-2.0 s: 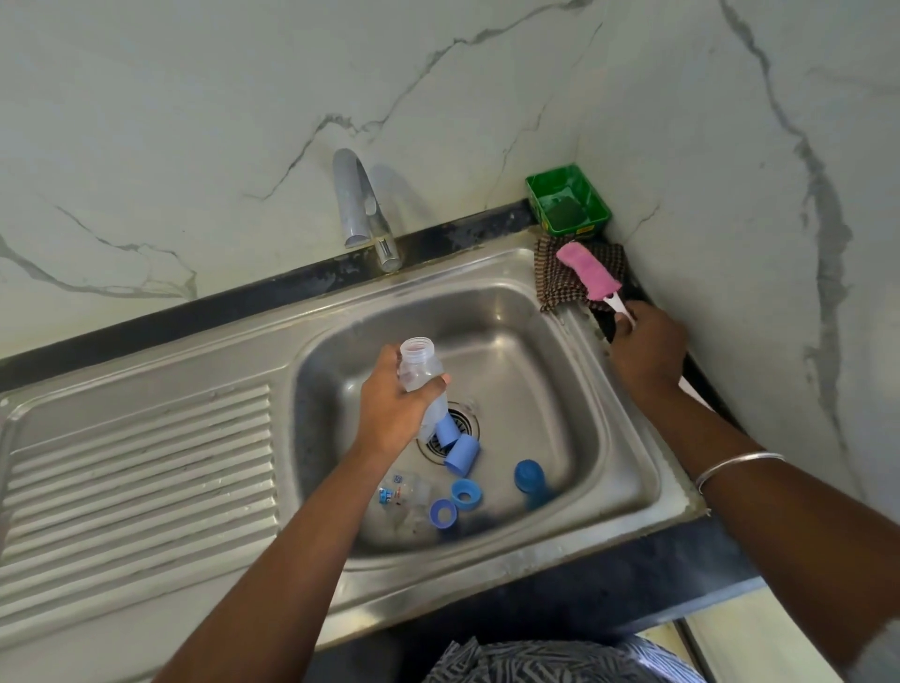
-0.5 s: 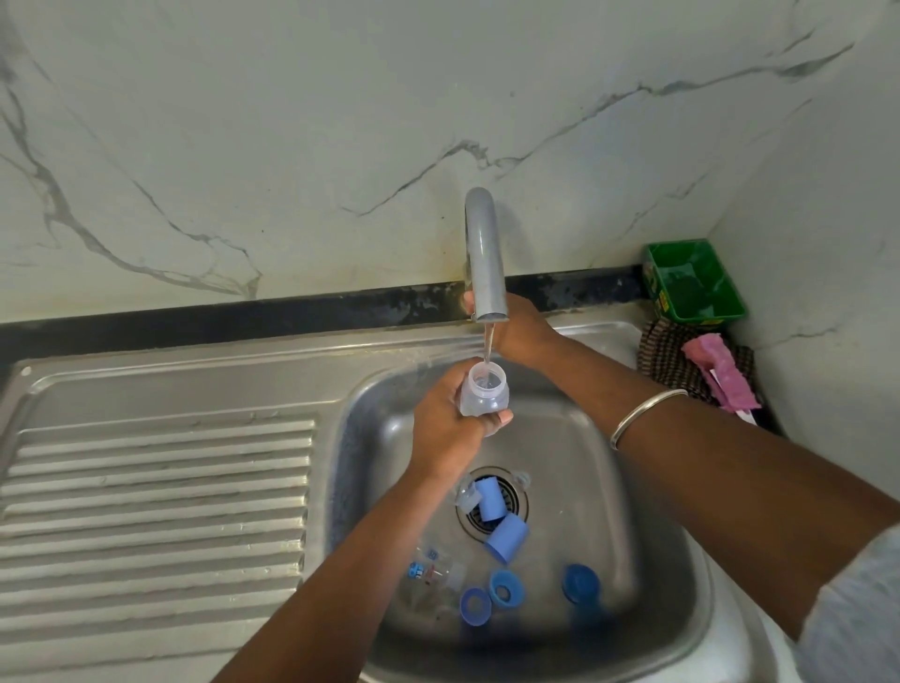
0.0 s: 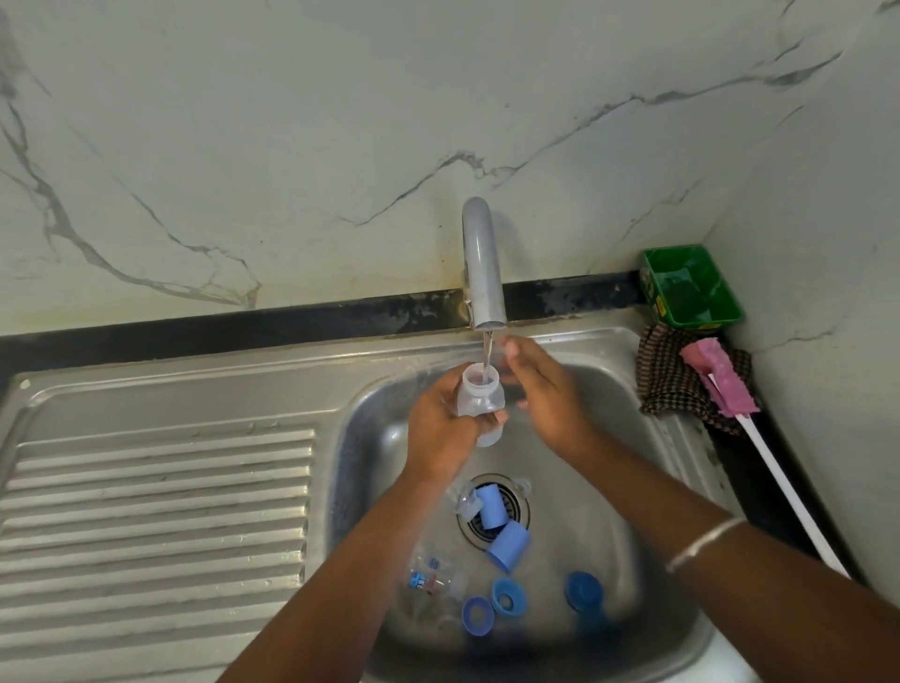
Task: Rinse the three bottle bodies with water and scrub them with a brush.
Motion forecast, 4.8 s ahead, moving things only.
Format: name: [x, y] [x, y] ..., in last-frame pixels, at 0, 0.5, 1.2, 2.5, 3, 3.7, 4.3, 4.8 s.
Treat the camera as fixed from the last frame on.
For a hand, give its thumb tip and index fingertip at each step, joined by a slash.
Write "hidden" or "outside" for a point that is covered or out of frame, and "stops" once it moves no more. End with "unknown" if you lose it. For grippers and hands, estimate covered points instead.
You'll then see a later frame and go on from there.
clear plastic baby bottle: [481, 401] [485, 400] [481, 426] [477, 410] [489, 408] [507, 488] [542, 506] [487, 511]
left hand: [501, 415]/[490, 373] [486, 409]/[492, 385] [445, 428]/[442, 391] [501, 426]/[481, 400] [496, 429]/[498, 377] [515, 433]/[513, 467] [491, 524]/[480, 540] [405, 561]/[407, 533]
right hand: [509, 347]/[490, 348] [492, 389]/[467, 397] [466, 450]/[478, 404] [474, 406]/[482, 401] [462, 312]/[470, 324] [510, 450]/[506, 457] [535, 523]/[547, 489] [475, 529]/[492, 488]

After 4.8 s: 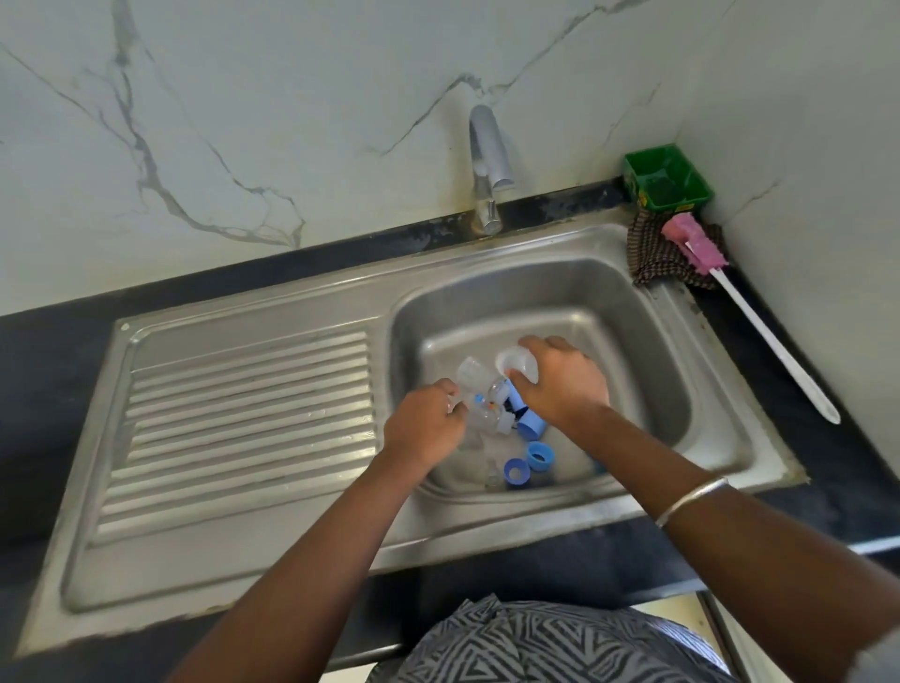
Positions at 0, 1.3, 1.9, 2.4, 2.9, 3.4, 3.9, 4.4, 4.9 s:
clear plastic baby bottle: [517, 366] [129, 547] [126, 558] stops
clear baby bottle with blue print: [487, 411] [487, 411] [487, 411] [488, 400] [490, 389] [491, 376] [517, 329] [505, 302] [506, 293]
left hand: [459, 401]/[457, 388] [29, 556]/[41, 539] [73, 466]/[81, 456] [325, 403]/[332, 398] [431, 387]/[434, 381] [464, 360]/[464, 365] [529, 296]/[518, 308] [521, 287]/[501, 278] [518, 286]/[508, 270]
right hand: [511, 370]/[520, 344] [94, 585]/[84, 524] [161, 525]/[174, 455] [444, 399]/[453, 380] [479, 425]/[464, 397] [485, 375]/[506, 329] [512, 331]/[519, 336] [507, 203]/[491, 200] [490, 212]/[483, 227]

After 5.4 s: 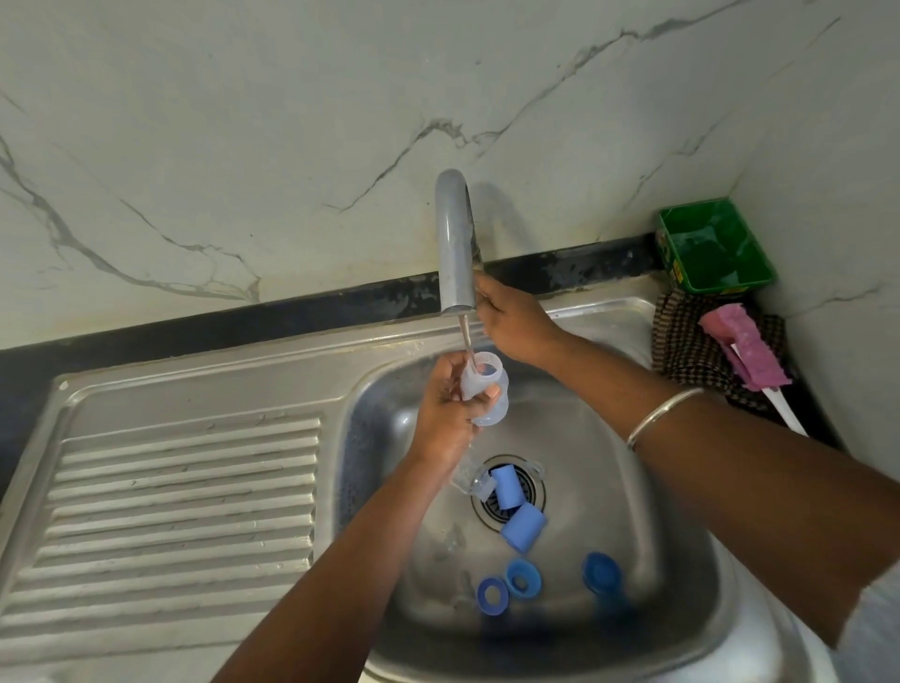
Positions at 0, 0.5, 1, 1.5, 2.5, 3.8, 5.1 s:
clear baby bottle with blue print: [485, 389] [480, 410] [479, 386] [479, 414] [463, 408] [472, 403] [584, 606]
left hand: [497, 391]/[484, 368] [486, 412]/[483, 382] [478, 383]/[484, 370] [474, 431]/[480, 414] [428, 424]/[448, 397] [481, 412]/[495, 364] [515, 535]/[520, 543]
right hand: [469, 289]/[459, 281] [482, 440]/[477, 377] [480, 380]/[476, 368] [473, 425]/[495, 391] [471, 417]/[490, 376] [474, 283]/[484, 296] [567, 528]/[593, 526]

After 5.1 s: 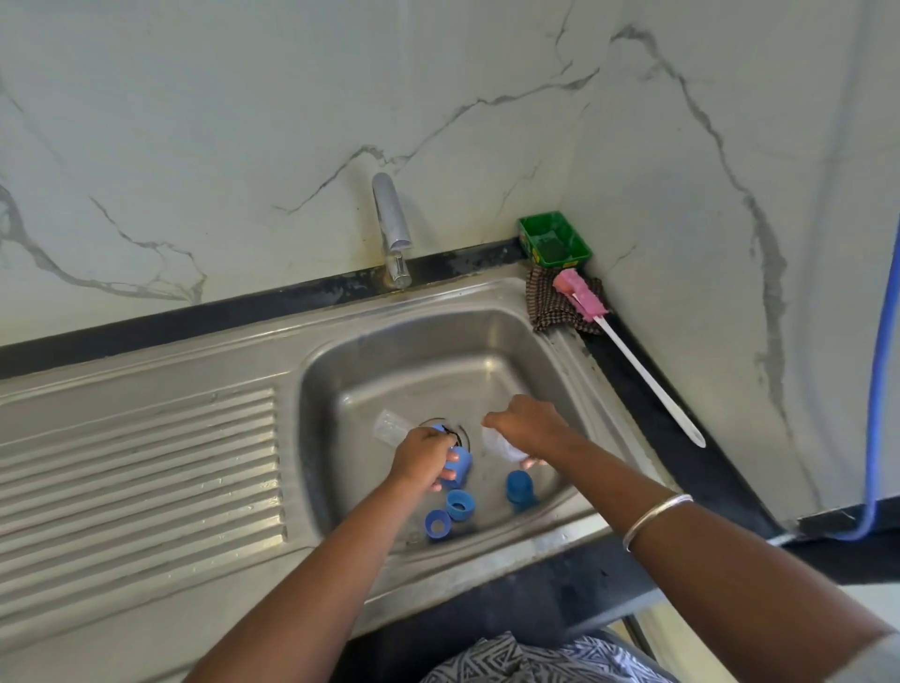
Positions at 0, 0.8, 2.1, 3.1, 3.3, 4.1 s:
clear baby bottle with blue print: [503, 444] [501, 415] [471, 415] [400, 420] [404, 424] [423, 427]
pink sponge bottle brush with white handle: [616, 339] [616, 339] [493, 379] [443, 432] [447, 425] [459, 401]
left hand: [452, 439]/[456, 446] [499, 385]/[501, 400] [456, 387]/[472, 396] [386, 396]/[408, 411] [378, 399]/[415, 412] [400, 393]/[433, 403]
right hand: [487, 419]/[505, 423] [525, 383]/[537, 371] [495, 380]/[476, 347] [426, 434]/[404, 400] [435, 427]/[417, 392] [446, 401]/[426, 368]

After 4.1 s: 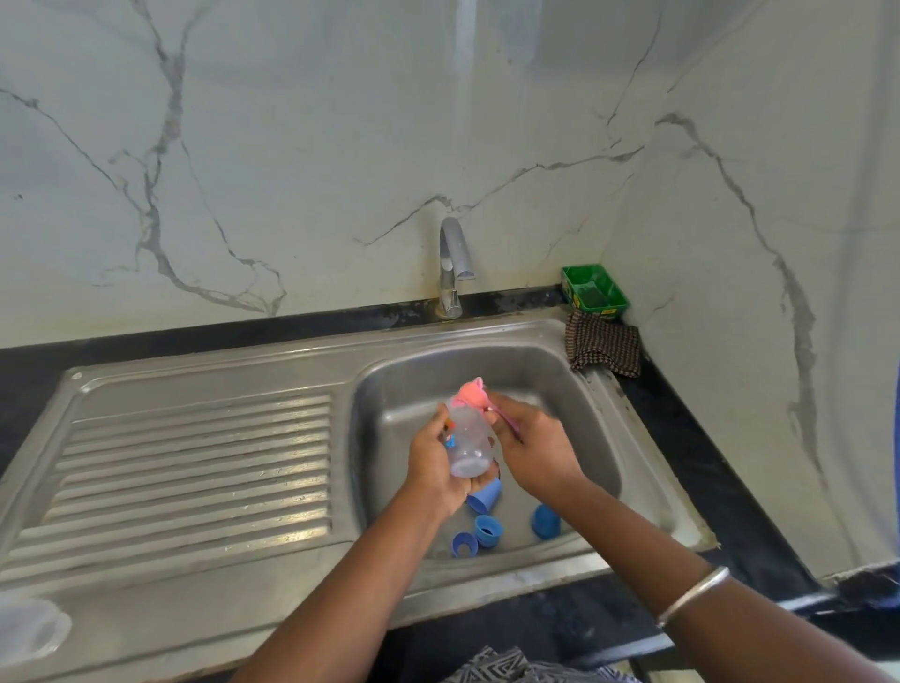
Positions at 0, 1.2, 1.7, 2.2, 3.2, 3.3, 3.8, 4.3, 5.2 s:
clear baby bottle with blue print: [467, 439] [463, 427] [446, 404] [454, 425] [464, 450] [474, 451] [495, 449] [517, 446] [508, 433]
pink sponge bottle brush with white handle: [501, 420] [493, 410] [501, 476] [499, 476] [518, 437] [521, 431] [581, 438] [592, 430] [568, 409]
left hand: [450, 404]/[477, 419] [450, 391]/[477, 402] [446, 368]/[461, 385] [432, 406]/[466, 426] [491, 428]/[471, 436] [500, 433]/[480, 437] [516, 433]/[513, 437] [542, 421]/[516, 427] [533, 454]/[494, 391]
right hand: [493, 414]/[477, 383] [489, 407]/[478, 383] [480, 435]/[464, 439] [469, 458]/[454, 419] [506, 428]/[490, 394] [506, 425]/[488, 392] [510, 427]/[489, 397] [544, 425]/[526, 397] [530, 399]/[511, 400]

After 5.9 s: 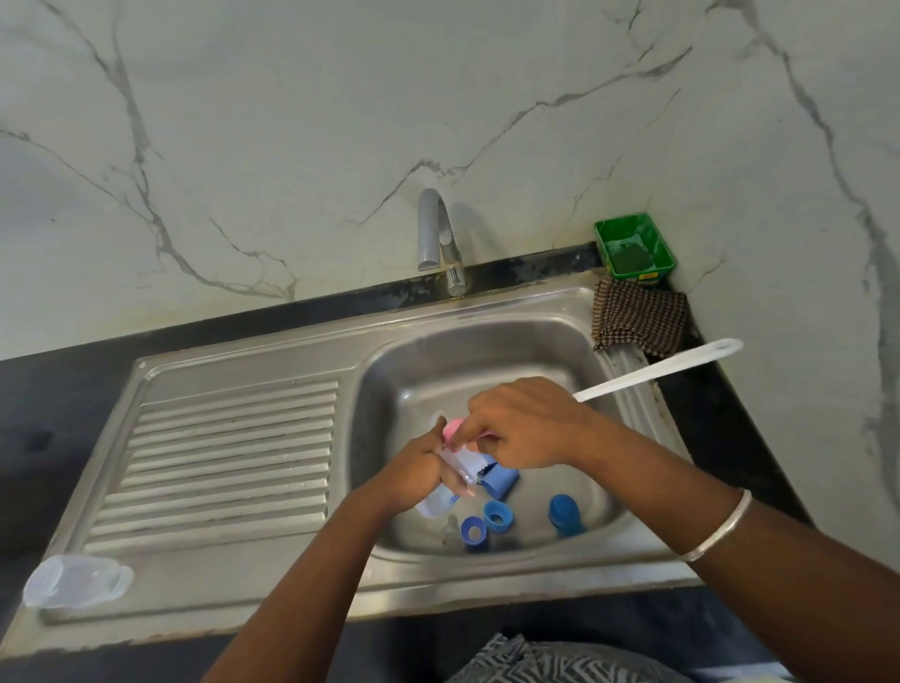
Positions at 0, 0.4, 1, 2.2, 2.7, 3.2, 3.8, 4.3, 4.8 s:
clear baby bottle with blue print: [446, 482] [426, 482] [405, 464] [392, 474] [387, 482] [386, 494] [396, 490] [379, 465] [384, 482]
pink sponge bottle brush with white handle: [570, 399] [545, 439] [450, 452] [547, 484] [516, 472] [514, 488] [514, 482] [486, 454] [472, 432]
left hand: [474, 498]/[459, 434] [456, 491]/[455, 449] [425, 492]/[414, 447] [396, 486]/[403, 449] [402, 494]/[408, 463] [399, 507]/[407, 469] [405, 506]/[406, 459] [393, 488]/[375, 437] [405, 510]/[392, 460]
right hand: [474, 433]/[442, 439] [470, 461]/[441, 453] [426, 447]/[411, 429] [419, 454]/[436, 451] [392, 475]/[403, 459] [417, 501]/[400, 483] [399, 486]/[429, 489] [439, 466]/[446, 449] [411, 464]/[404, 454]

